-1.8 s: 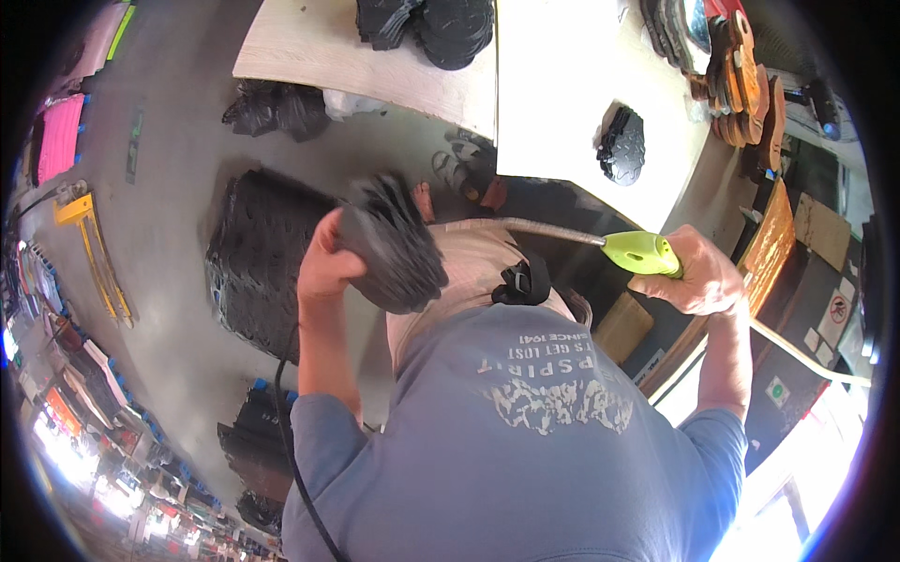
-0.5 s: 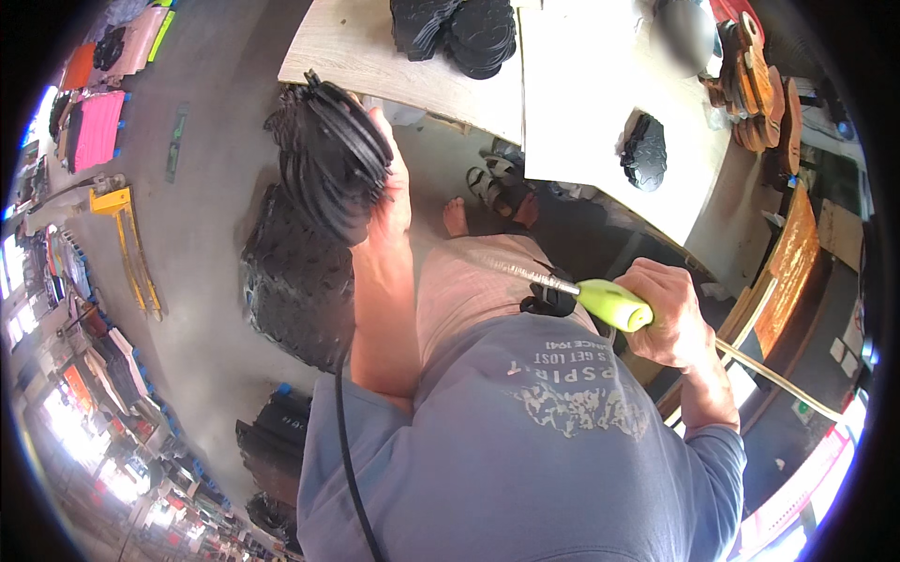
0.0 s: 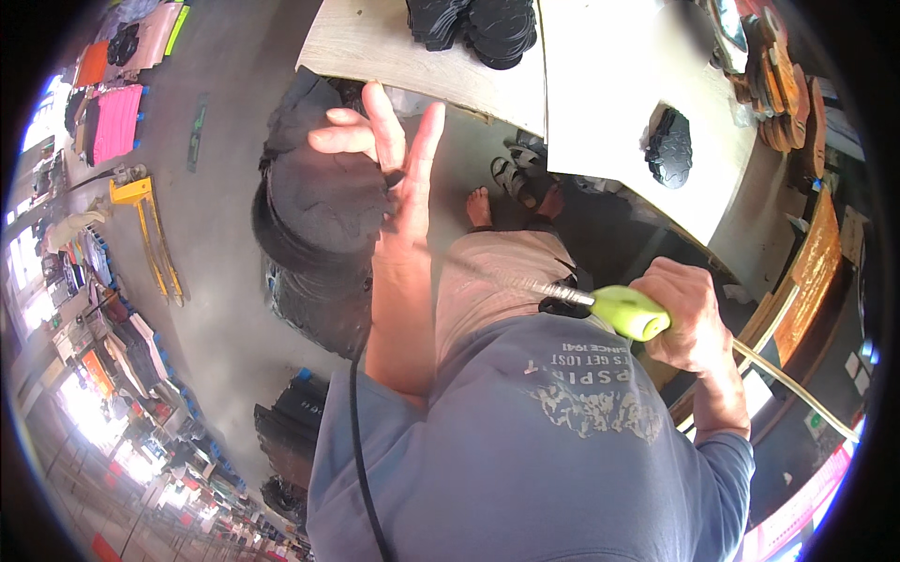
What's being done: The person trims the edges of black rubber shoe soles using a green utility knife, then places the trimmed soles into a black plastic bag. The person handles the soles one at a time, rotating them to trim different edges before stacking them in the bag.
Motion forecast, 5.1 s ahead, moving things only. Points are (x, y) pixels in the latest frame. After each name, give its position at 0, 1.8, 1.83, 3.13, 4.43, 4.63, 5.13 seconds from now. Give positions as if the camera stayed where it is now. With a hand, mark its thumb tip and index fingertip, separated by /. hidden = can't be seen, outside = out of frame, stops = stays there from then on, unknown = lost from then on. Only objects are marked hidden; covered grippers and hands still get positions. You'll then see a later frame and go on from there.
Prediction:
stack of black rubber soles: (318, 183) (355, 139) (363, 139) (416, 149) (420, 94) (424, 105) (575, 242)
green air blow gun with metal nozzle: (626, 312) (707, 135) (707, 135) (662, 235) (654, 231) (666, 240) (732, 286)
left hand: (314, 146)/(321, 118) (311, 161)/(329, 128) (322, 161)/(339, 130) (360, 167)/(383, 135) (360, 107)/(383, 68) (364, 118)/(387, 85) (547, 227)/(570, 201)
right hand: (628, 312)/(636, 291) (669, 207)/(681, 210) (671, 207)/(681, 208) (640, 283)/(640, 264) (640, 253)/(651, 248) (651, 271)/(659, 265) (604, 164)/(561, 123)

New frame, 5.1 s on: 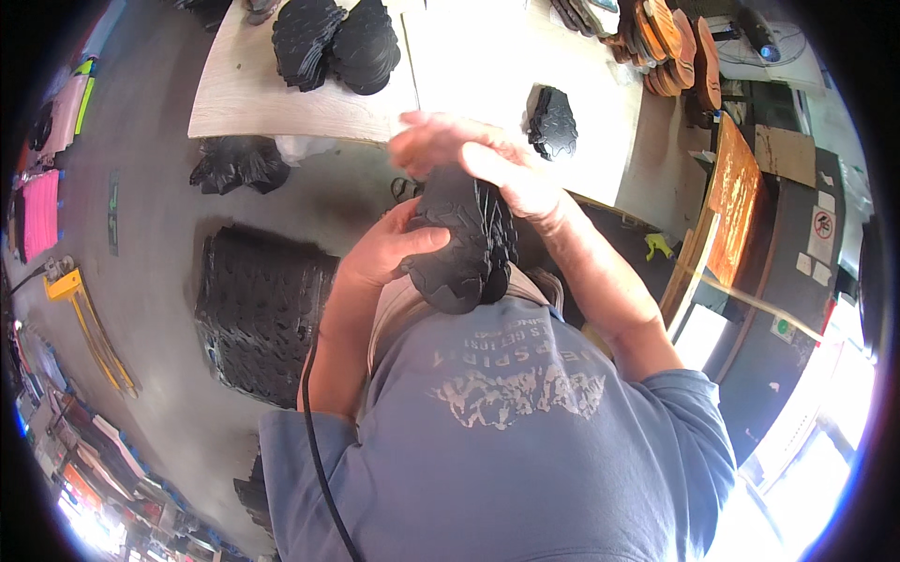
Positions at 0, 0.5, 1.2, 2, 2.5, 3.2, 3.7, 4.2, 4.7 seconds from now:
stack of black rubber soles: (464, 239) (466, 230) (463, 142) (371, 31) (376, 40) (364, 36) stops
stack of black rubber soles: (553, 122) (553, 122) (553, 122) (553, 122) (553, 122) (553, 122) (550, 133) (539, 134) (536, 128)
left hand: (433, 231)/(454, 201) (454, 225)/(470, 202) (439, 143)/(451, 122) (339, 41)/(343, 40) (295, 34)/(276, 36) (277, 34)/(256, 41) (507, 82)/(510, 90) (525, 125)/(508, 123) (517, 122)/(503, 120)
right hand: (463, 156)/(421, 130) (470, 118)/(431, 144) (483, 161)/(483, 119) (396, 27)/(395, 36) (393, 31)/(429, 33) (366, 46)/(409, 28) (558, 129)/(578, 133) (544, 132)/(555, 137) (535, 126)/(555, 127)

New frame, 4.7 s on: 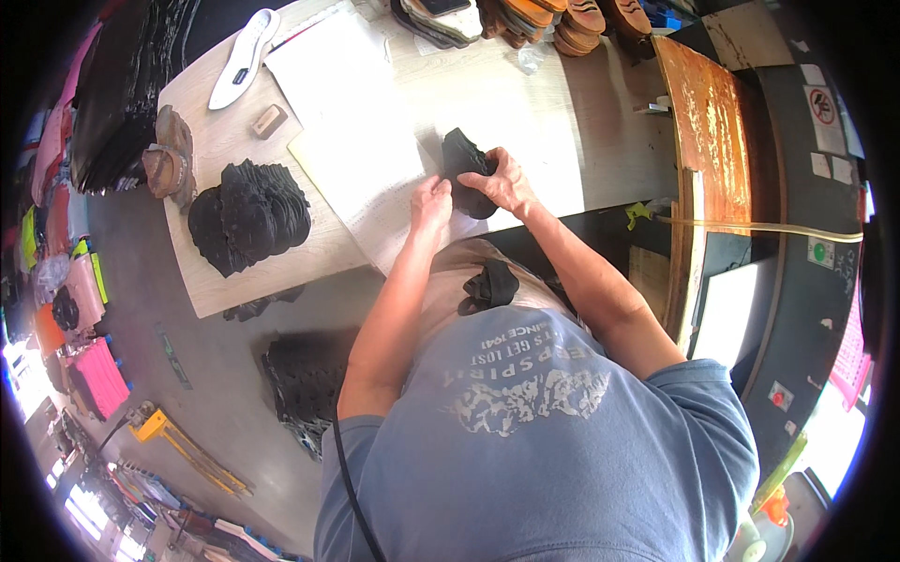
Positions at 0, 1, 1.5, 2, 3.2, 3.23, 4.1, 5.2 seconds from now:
stack of black rubber soles: (468, 173) (474, 235) (336, 224) (317, 308) (242, 449) (242, 448) (261, 393) (286, 390)
green air blow gun with metal nozzle: (637, 214) (637, 214) (637, 214) (627, 222) (399, 447) (395, 447) (410, 411) (407, 383)
left hand: (446, 178)/(438, 177) (443, 201)/(481, 200) (338, 192)/(366, 164) (313, 271)/(319, 236) (227, 440)/(211, 433) (227, 440)/(211, 434) (251, 420)/(232, 398) (261, 423)/(257, 357)
right hand: (460, 179)/(488, 158) (447, 150)/(444, 175) (578, 160)/(582, 146) (623, 213)/(635, 208) (428, 430)/(406, 411) (425, 432)/(403, 413) (441, 394)/(424, 370) (446, 371)/(425, 346)

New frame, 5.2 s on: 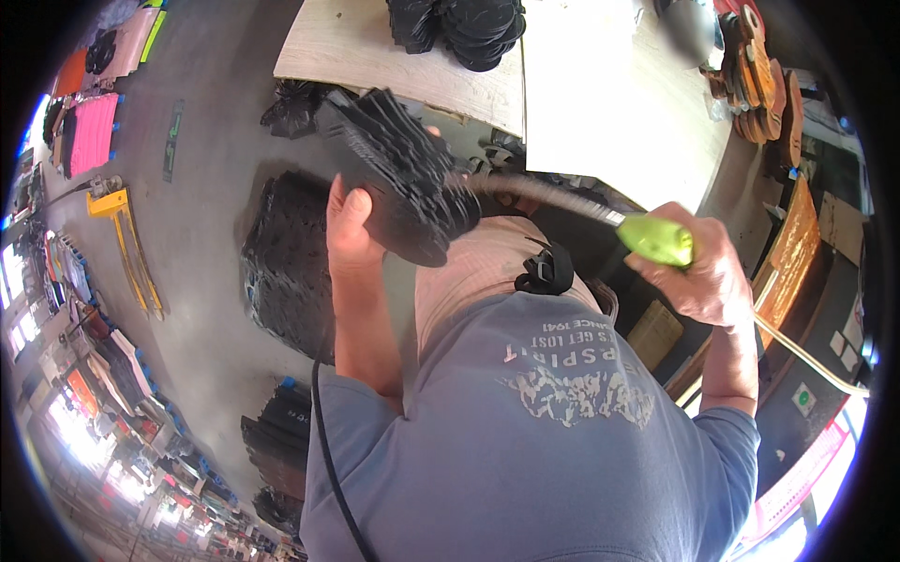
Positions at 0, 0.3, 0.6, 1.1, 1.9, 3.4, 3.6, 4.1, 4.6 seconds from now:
stack of black rubber soles: (401, 176) (409, 200) (427, 218) (472, 280) (337, 144) (289, 226) (288, 229) (319, 219) (379, 189)
green air blow gun with metal nozzle: (652, 239) (671, 231) (698, 222) (659, 249) (649, 250) (634, 301) (639, 301) (628, 300) (669, 249)
left hand: (345, 189)/(388, 118) (373, 224)/(409, 158) (410, 252)/(425, 182) (458, 303)/(491, 254) (296, 152)/(321, 92) (268, 191)/(278, 143) (268, 190)/(276, 144) (311, 183)/(322, 147) (335, 214)/(360, 131)
right hand: (637, 261)/(640, 226) (647, 260)/(653, 230) (669, 260)/(674, 222) (663, 279)/(661, 238) (622, 273)/(635, 246) (604, 309)/(627, 273) (603, 312)/(626, 272) (598, 304)/(619, 261) (643, 259)/(658, 226)

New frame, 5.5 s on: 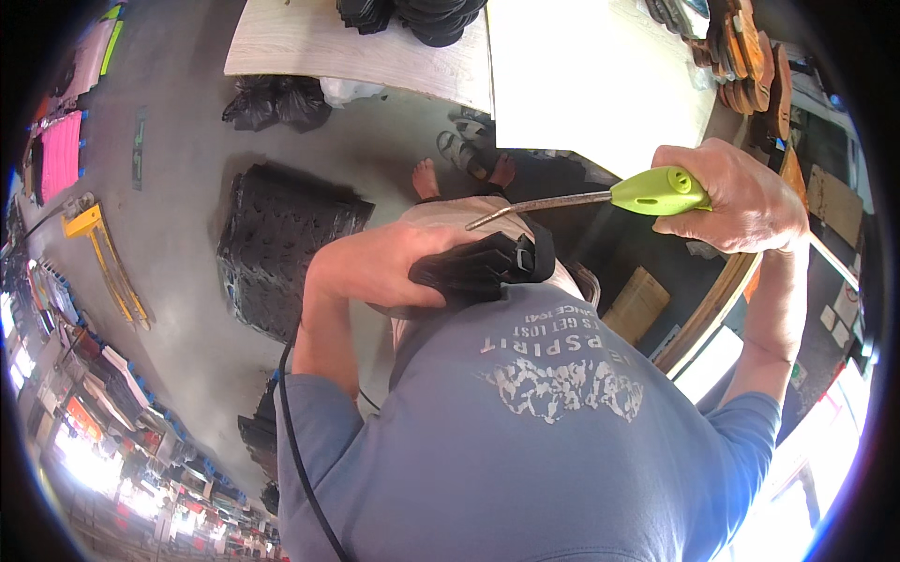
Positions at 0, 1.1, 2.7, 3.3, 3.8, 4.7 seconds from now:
stack of black rubber soles: (461, 270) (332, 141) (336, 246) (381, 222) (337, 214) (353, 211)
green air blow gun with metal nozzle: (655, 191) (622, 211) (739, 181) stops
thin black rubber sole piece: hidden hidden (407, 156) (407, 156) (414, 150) (375, 165)
left hand: (441, 303)/(487, 238) (285, 148)/(310, 98) (312, 256)/(317, 225) (361, 228)/(370, 212) (321, 225)/(322, 212) (333, 224)/(338, 201)
right hand: (662, 222)/(656, 177) (601, 246)/(606, 214) (663, 142)/(673, 132) (458, 185)/(463, 186) (419, 155)/(429, 145) (397, 151)/(401, 146)

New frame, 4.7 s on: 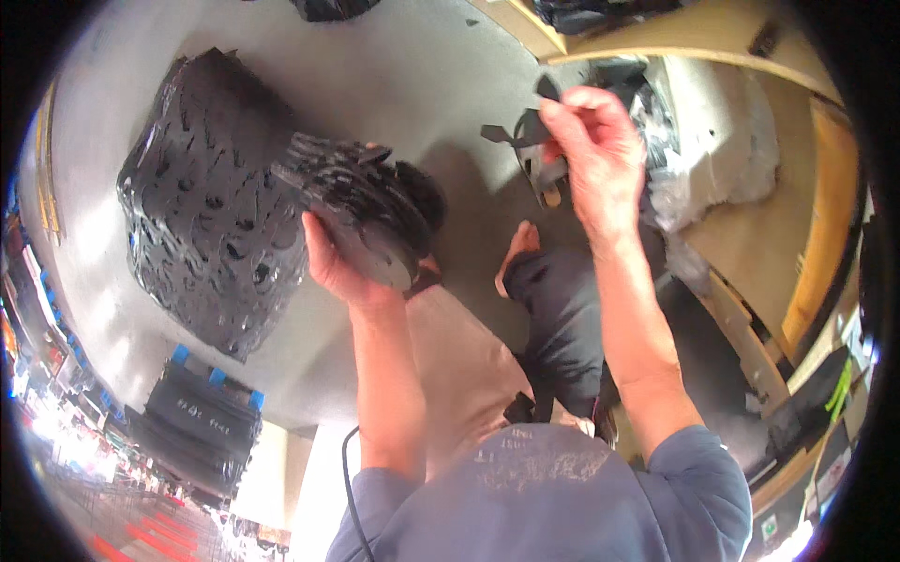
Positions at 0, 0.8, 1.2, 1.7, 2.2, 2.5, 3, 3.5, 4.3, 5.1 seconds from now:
stack of black rubber soles: (359, 207) outside hidden hidden hidden hidden hidden hidden hidden hidden

